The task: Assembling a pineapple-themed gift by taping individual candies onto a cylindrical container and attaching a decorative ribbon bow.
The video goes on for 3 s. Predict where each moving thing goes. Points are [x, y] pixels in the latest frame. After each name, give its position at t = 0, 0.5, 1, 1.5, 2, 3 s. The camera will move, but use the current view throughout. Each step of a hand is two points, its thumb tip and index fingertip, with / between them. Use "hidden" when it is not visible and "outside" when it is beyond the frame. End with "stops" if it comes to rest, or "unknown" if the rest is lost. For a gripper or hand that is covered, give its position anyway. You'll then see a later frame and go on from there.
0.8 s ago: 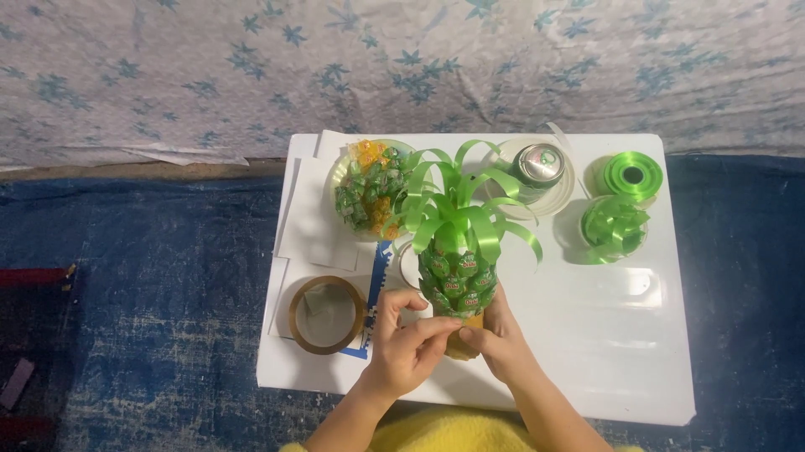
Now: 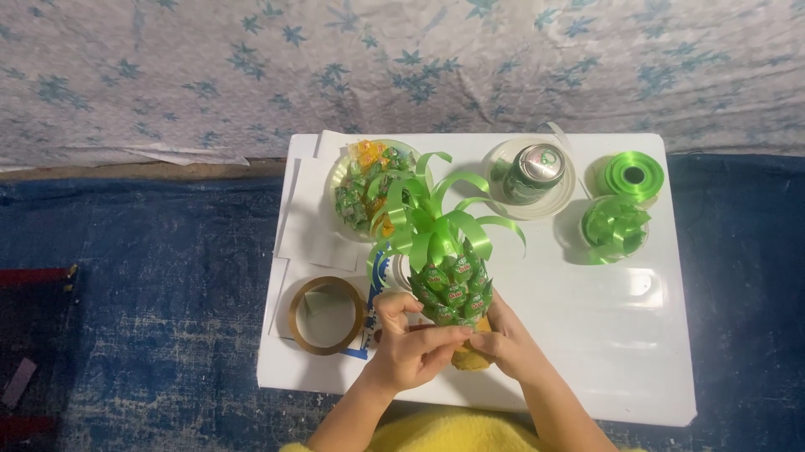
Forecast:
candy-covered pineapple container with green ribbon leaves: [453, 284] [453, 278] [459, 277] [459, 268] [466, 267] [461, 274]
left hand: [455, 333]/[466, 331] [454, 339]/[463, 324] [438, 337]/[454, 328] [452, 330]/[438, 308] [454, 327]/[454, 313] [450, 324]/[456, 319]
right hand: [477, 337]/[460, 284] [477, 333]/[461, 278] [469, 342]/[463, 281] [472, 328]/[497, 253] [479, 326]/[501, 252] [470, 337]/[509, 261]

